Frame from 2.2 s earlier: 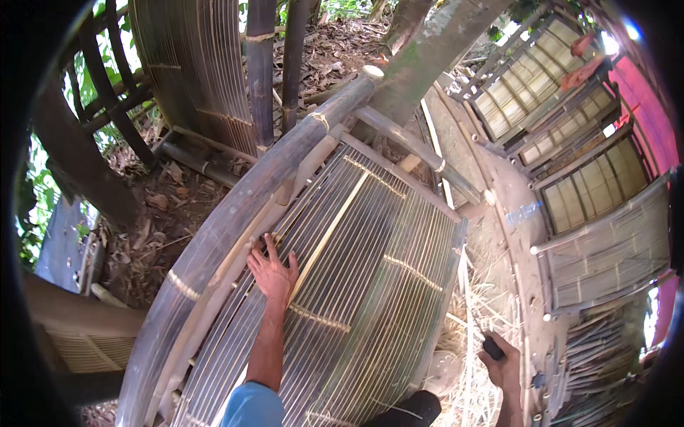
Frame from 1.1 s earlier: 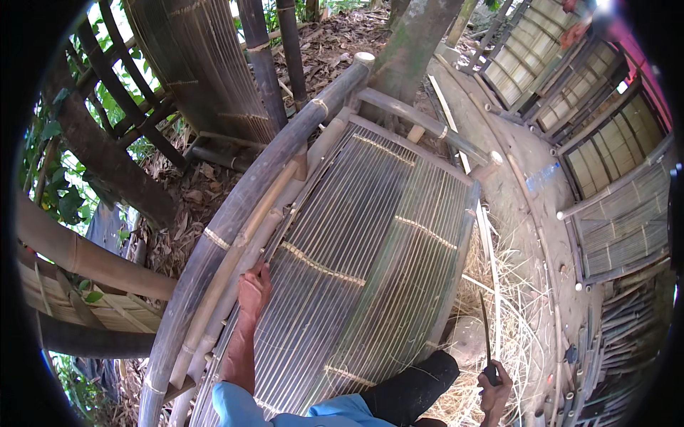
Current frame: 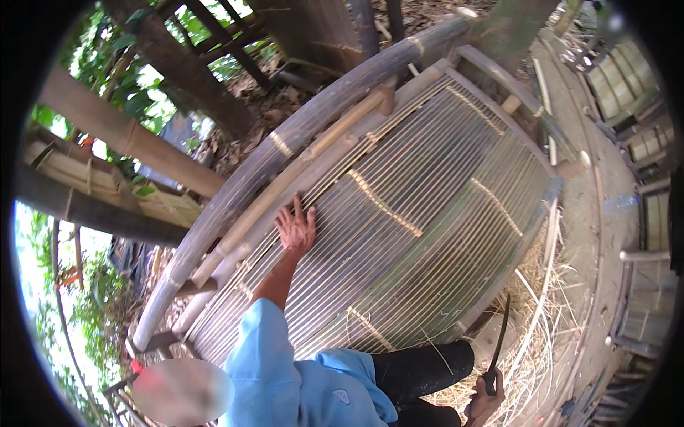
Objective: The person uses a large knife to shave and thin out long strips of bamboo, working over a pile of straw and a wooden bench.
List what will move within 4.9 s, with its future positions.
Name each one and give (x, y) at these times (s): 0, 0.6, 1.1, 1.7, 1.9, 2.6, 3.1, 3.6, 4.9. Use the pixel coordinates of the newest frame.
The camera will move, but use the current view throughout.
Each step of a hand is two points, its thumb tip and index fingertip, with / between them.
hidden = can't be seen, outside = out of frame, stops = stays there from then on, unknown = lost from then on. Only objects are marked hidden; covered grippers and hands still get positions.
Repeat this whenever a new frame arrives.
large knife with black handle: (498, 350) (500, 330) (481, 318) (471, 315) (471, 321) (500, 350) (496, 387) (499, 384) (520, 421)
thin pale bamboo slat: (305, 200) (267, 238) (249, 257) (242, 263) (242, 264) (293, 200) hidden hidden hidden
left hand: (312, 209)/(294, 194) (289, 246)/(270, 237) (221, 299)/(210, 305) (221, 297)/(211, 309) (220, 301)/(211, 312) (287, 291)/(275, 285) (466, 304)/(475, 292) (467, 299)/(478, 287) (664, 283)/(656, 281)
right hand: (479, 380)/(495, 368) (490, 363)/(503, 350) (478, 361)/(493, 343) (478, 360)/(484, 344) (476, 366)/(483, 349) (473, 381)/(478, 379) (491, 384)/(496, 385) (493, 380)/(502, 383) outside

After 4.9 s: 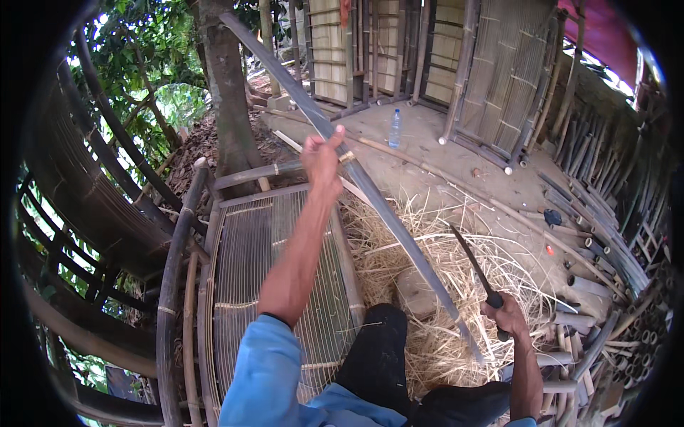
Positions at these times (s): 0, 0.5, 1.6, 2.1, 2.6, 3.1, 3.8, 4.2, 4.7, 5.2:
large knife with black handle: (479, 275) (500, 271) (470, 229) (452, 245) (467, 241) (455, 284) (443, 347) (442, 362) (455, 374) (509, 364)
long dark split bamboo strip: (369, 190) (371, 194) (405, 170) (427, 202) (444, 226) (448, 241) (450, 248) (447, 254) (444, 243) (482, 226)
left hand: (336, 129)/(330, 139) (287, 31)/(288, 39) (395, 56)/(387, 62) (420, 48)/(415, 60) (463, 134)/(453, 141) (472, 133)/(460, 142) (472, 130)/(466, 135) (468, 132)/(461, 135) (454, 120)/(446, 121) (477, 77)/(466, 86)
right hand: (482, 306)/(488, 306) (495, 319)/(503, 318) (482, 291)/(490, 273) (458, 276)/(459, 274) (472, 272)/(478, 258) (467, 315)/(473, 307) (444, 365)/(446, 368) (448, 378)/(451, 375) (468, 391)/(474, 387) (508, 383)/(516, 378)

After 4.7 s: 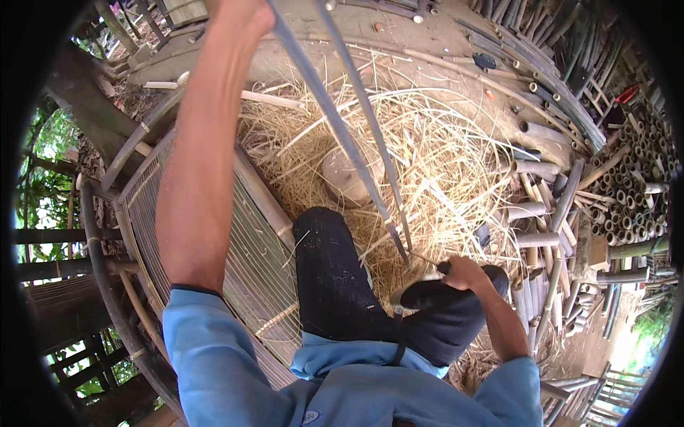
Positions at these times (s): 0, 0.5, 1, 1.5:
large knife with black handle: (425, 260) (484, 240) (459, 215) (522, 174)
long dark split bamboo strip: (342, 123) (396, 80) (406, 32) (404, 37)
right hand: (448, 278)/(452, 269) (490, 264)/(497, 256) (465, 240)/(471, 249) (488, 235)/(495, 223)

